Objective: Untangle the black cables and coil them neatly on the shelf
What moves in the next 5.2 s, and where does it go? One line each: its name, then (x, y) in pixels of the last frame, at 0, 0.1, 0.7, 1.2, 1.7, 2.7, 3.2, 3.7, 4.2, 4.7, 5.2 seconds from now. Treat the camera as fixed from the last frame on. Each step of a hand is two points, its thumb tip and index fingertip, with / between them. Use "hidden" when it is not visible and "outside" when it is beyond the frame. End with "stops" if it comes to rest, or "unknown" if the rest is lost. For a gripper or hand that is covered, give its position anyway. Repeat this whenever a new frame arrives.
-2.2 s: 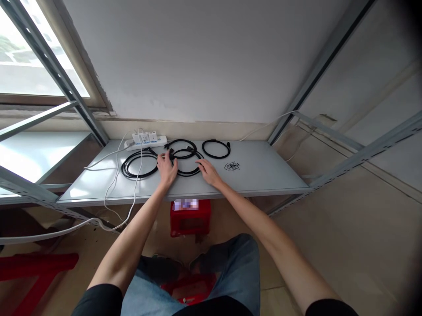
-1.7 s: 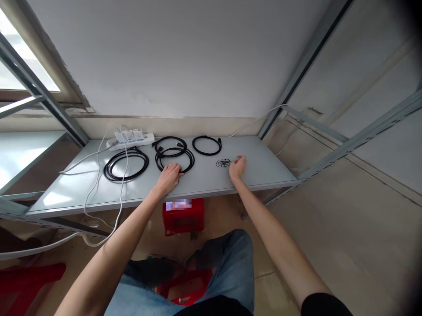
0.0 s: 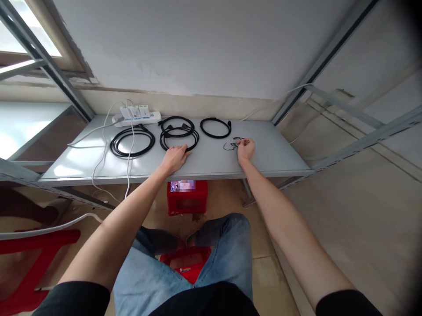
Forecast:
single black twist tie: hidden hidden hidden hidden (254, 135) (198, 145) (194, 148) (192, 146) (188, 146) (192, 143) (191, 142)
right hand: (243, 142)/(241, 142) (243, 141)/(242, 141) (250, 139)/(248, 139) (248, 142)/(254, 134) (253, 138)/(265, 128) (198, 146)/(195, 145) (193, 149)/(193, 148) (191, 147)/(192, 150) (190, 144)/(189, 146) (192, 145)/(191, 143) (193, 145)/(188, 140)

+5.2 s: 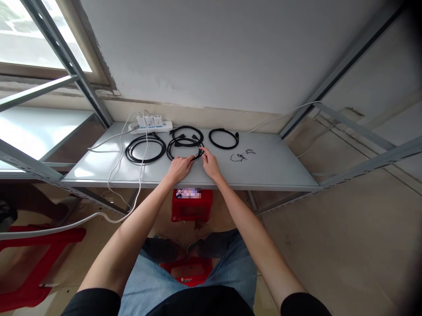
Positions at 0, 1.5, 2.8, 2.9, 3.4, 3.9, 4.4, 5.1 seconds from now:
single black twist tie: (200, 152) (193, 156) (193, 158) stops
right hand: (202, 154)/(197, 150) (196, 159)/(191, 155) (200, 160)/(192, 158) (200, 161)/(192, 158) (194, 163)/(192, 157) (196, 161)/(191, 157) (197, 158)/(192, 157) (195, 160)/(193, 162)

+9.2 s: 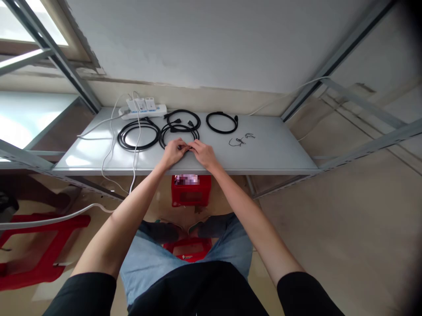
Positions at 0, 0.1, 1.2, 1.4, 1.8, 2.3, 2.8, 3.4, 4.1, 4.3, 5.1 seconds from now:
right hand: (190, 149)/(187, 147) (191, 149)/(188, 147) (195, 148)/(191, 149) (194, 149)/(192, 150) (190, 148)/(193, 152) (195, 151)/(192, 151) (192, 148)/(193, 154) (191, 149)/(189, 152) (194, 152)/(196, 157) (196, 150)/(199, 152) (194, 148)/(196, 151)

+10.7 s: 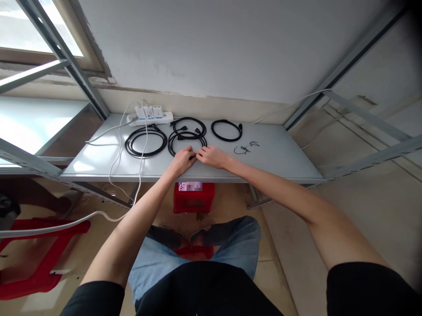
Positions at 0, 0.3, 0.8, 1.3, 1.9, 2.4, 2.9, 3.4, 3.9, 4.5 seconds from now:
coiled black cable: (187, 145) (187, 145) (187, 144) (187, 145) (187, 144) (187, 144) (188, 144) (187, 142) (183, 127) (190, 137)
left hand: (196, 157)/(197, 160) (195, 156)/(196, 160) (197, 156)/(198, 158) (197, 156)/(200, 157) (196, 156)/(195, 161) (197, 156)/(198, 158) (197, 156)/(199, 157) (196, 154)/(195, 157) (182, 123)/(179, 137) (175, 125)/(173, 143)
right hand: (202, 155)/(200, 158) (199, 155)/(199, 157) (202, 155)/(203, 157) (199, 155)/(200, 161) (201, 153)/(200, 158) (202, 154)/(201, 156) (199, 155)/(201, 158) (213, 147)/(211, 155) (207, 152)/(207, 159) (205, 135)/(205, 137)

